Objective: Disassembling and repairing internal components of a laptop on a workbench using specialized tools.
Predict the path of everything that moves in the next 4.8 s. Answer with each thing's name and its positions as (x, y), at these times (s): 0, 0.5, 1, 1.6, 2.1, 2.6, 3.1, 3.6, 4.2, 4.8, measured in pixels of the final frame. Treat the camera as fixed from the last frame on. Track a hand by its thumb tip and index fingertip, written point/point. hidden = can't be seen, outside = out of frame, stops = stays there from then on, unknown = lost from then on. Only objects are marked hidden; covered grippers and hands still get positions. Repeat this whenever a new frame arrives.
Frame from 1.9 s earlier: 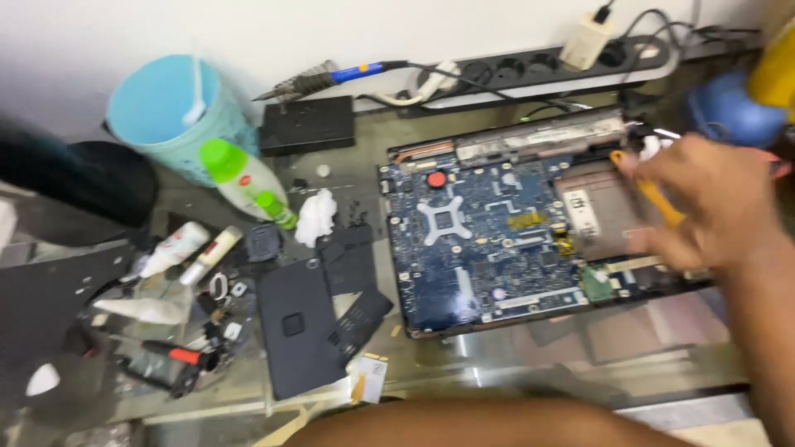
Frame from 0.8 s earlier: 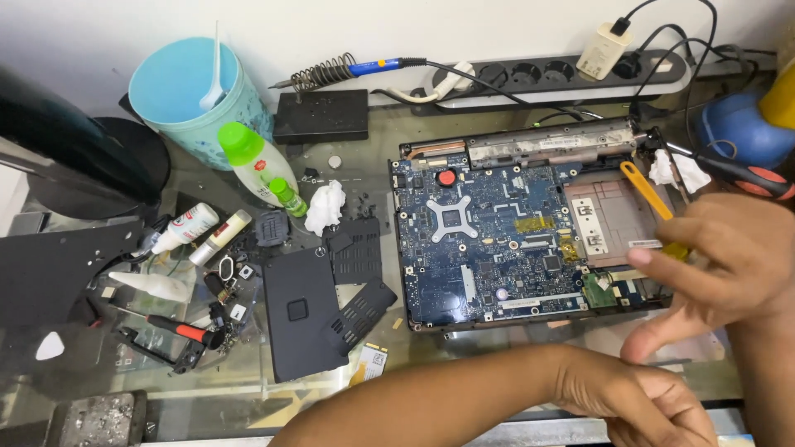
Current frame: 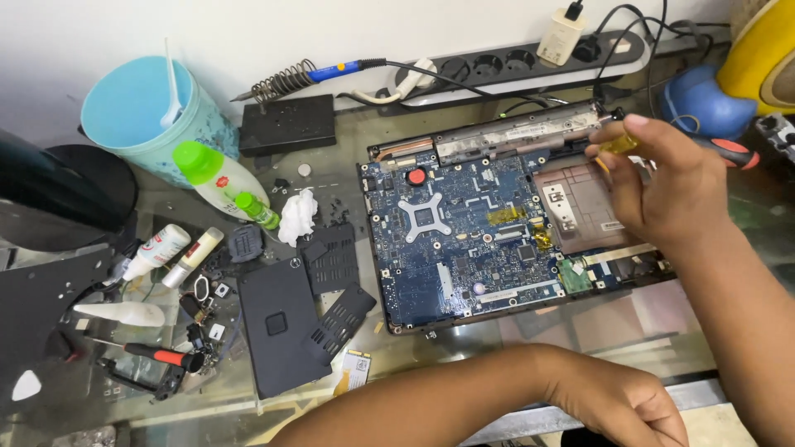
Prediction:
small yellow screwdriver: (611, 147) (613, 133) (665, 136) (647, 174) (632, 170) (632, 127) (622, 127) (611, 131) (570, 171) (571, 163)
orange-handled brush: (607, 165) (607, 165) (607, 165) (607, 165) (662, 183) (614, 146) (595, 131) stops
left hand: outside/(630, 432) outside/(634, 431) outside/(645, 430) outside/(657, 441) outside/(654, 443) outside outside outside/(655, 446) outside outside
right hand: (615, 149)/(632, 123) (612, 141)/(638, 113) (664, 139)/(663, 95) (648, 182)/(625, 152) (631, 180)/(626, 149) (630, 126)/(643, 99) (617, 137)/(631, 98) (621, 144)/(603, 103) (578, 172)/(553, 170) (582, 169)/(562, 164)

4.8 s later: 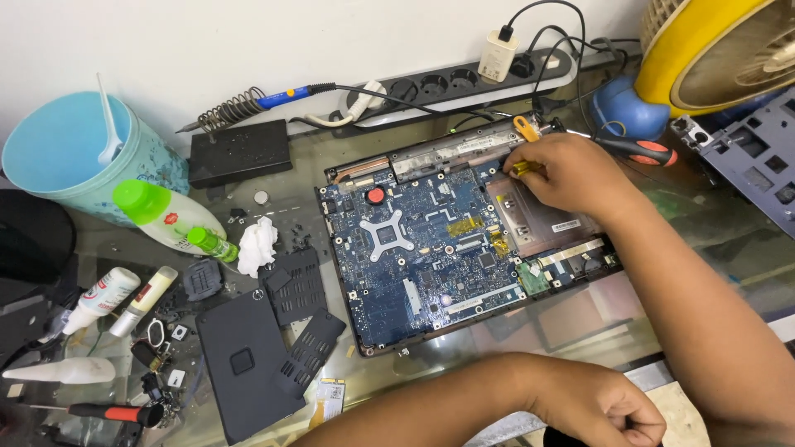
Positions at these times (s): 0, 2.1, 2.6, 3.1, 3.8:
small yellow screwdriver: (519, 169) (530, 163) (575, 138) (551, 132) (534, 144)
right hand: (529, 174)/(511, 170) (533, 176)/(524, 160) (550, 146)/(566, 122) (550, 151)/(547, 102) (546, 157)/(531, 128)

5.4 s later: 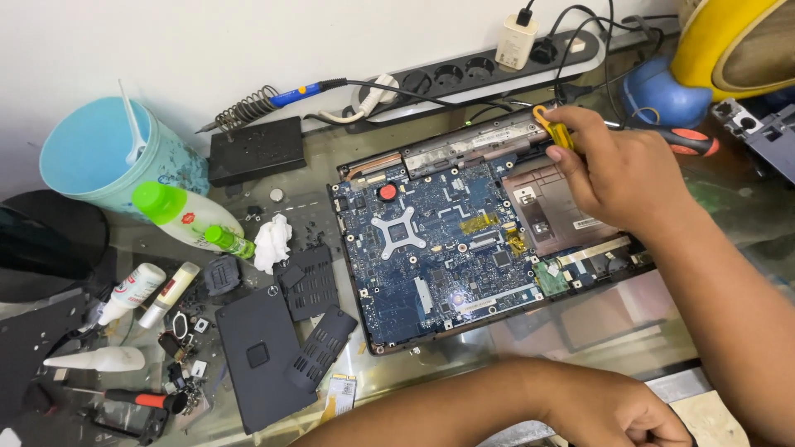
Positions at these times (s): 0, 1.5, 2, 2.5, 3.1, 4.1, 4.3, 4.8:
small yellow screwdriver: (559, 137) (571, 129) (550, 139) (542, 146) (550, 197) (545, 203) (552, 216) (557, 217)
left hand: outside (614, 439)/outside outside/(623, 437) outside/(625, 432) outside/(624, 426) outside/(624, 429) outside/(626, 429) outside/(626, 428)
right hand: (560, 149)/(555, 114) (553, 139)/(574, 114) (536, 153)/(549, 127) (534, 152)/(543, 125) (549, 211)/(541, 194) (542, 218)/(536, 205) (550, 231)/(544, 222) (554, 242)/(547, 214)

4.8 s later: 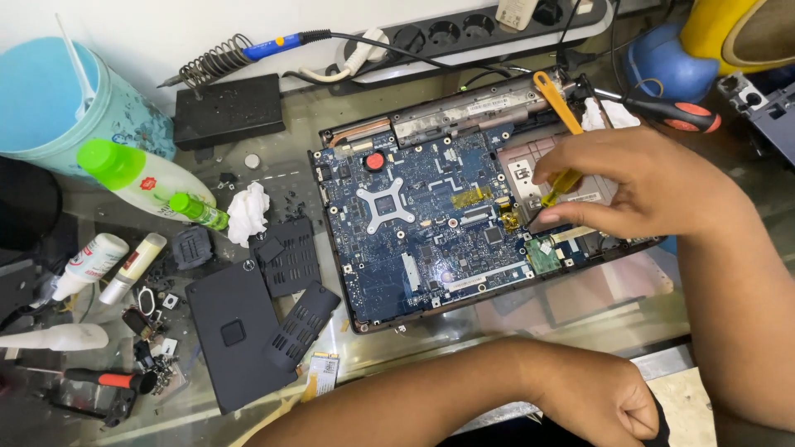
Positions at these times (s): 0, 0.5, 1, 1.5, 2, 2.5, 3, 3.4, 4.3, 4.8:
small yellow screwdriver: (555, 191) (570, 187) (570, 187) (559, 186) (561, 201) (555, 195) (560, 190) (554, 191) (563, 213) (552, 158)
left hand: (633, 442)/(611, 408) (634, 439)/(614, 407) (633, 439)/(616, 407) (635, 440)/(614, 408) (629, 434)/(615, 409) (628, 435)/(612, 408) (634, 429)/(628, 430) (637, 431)/(623, 416) (630, 443)/(617, 410) (639, 432)/(635, 425)
right hand: (551, 219)/(545, 188) (553, 196)/(567, 188) (553, 195)/(580, 192) (539, 208)/(555, 182) (546, 204)/(573, 198) (564, 210)/(556, 191) (549, 213)/(543, 189) (549, 215)/(538, 179) (546, 242)/(551, 219) (553, 156)/(562, 172)

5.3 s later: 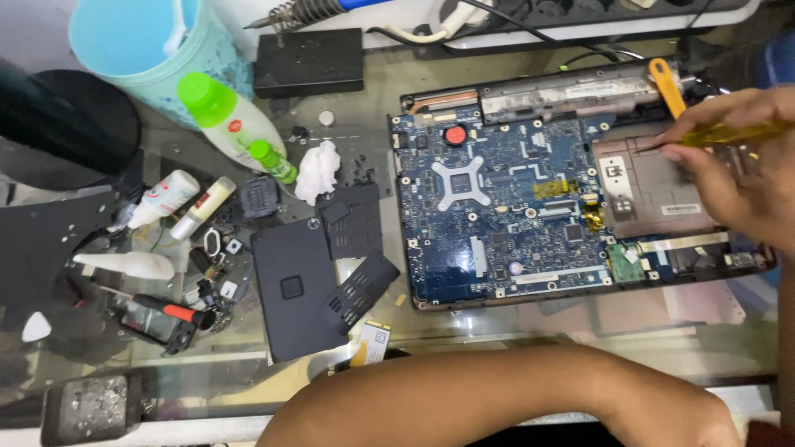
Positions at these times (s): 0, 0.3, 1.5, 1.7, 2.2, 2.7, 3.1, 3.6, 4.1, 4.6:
small yellow screwdriver: (708, 135) (710, 132) (658, 150) (658, 150) (658, 150) (658, 150) (658, 150) (658, 150) hidden hidden
orange-handled brush: (672, 93) (672, 93) (763, 74) (638, 185) (618, 205) (588, 232) (697, 126) (633, 155) (655, 149) (692, 101)
left hand: outside outside/(690, 446) outside/(691, 443) outside/(687, 446) outside outside/(692, 445) stops
right hand: (672, 146)/(716, 114) (680, 157)/(716, 92) (724, 129)/(738, 136) (636, 233)/(617, 216) (618, 244)/(612, 233) (605, 261)/(600, 252) (699, 173)/(710, 116) (644, 170)/(672, 143) (654, 169)/(664, 125) (698, 132)/(679, 120)

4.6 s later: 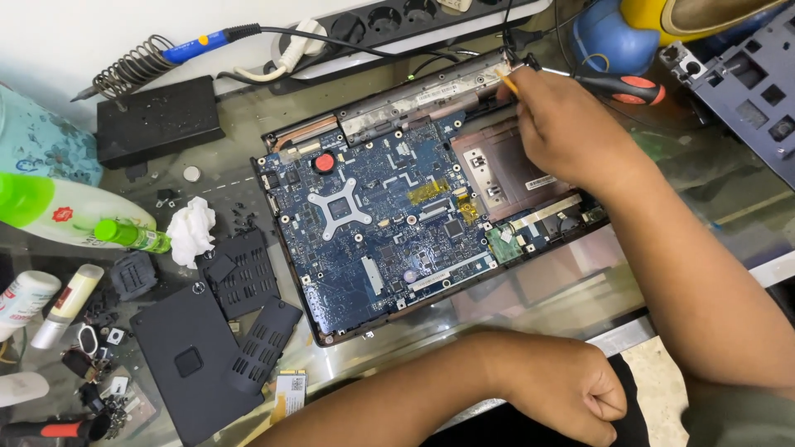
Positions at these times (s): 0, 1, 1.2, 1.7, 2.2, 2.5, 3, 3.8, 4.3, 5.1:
small yellow screwdriver: hidden (499, 189) (501, 188) (502, 188) (500, 185) (508, 199) (520, 204) (503, 198) (493, 194) (568, 183)
orange-handled brush: (511, 84) (513, 108) stops
left hand: (603, 431)/(580, 393) (602, 425)/(582, 391) (602, 425)/(580, 392) (589, 416)/(579, 391) (590, 416)/(578, 392) (590, 415)/(579, 391) (598, 417)/(582, 392) (618, 441)/(588, 397) (519, 235)/(484, 197) (531, 232)/(509, 199)
right hand: (525, 110)/(509, 102) (494, 199)/(486, 181) (493, 200)/(488, 186) (491, 202)/(491, 190) (492, 197)/(491, 184) (501, 221)/(504, 204) (495, 237)/(520, 204) (505, 216)/(506, 208) (492, 200)/(515, 172) (533, 236)/(527, 221)

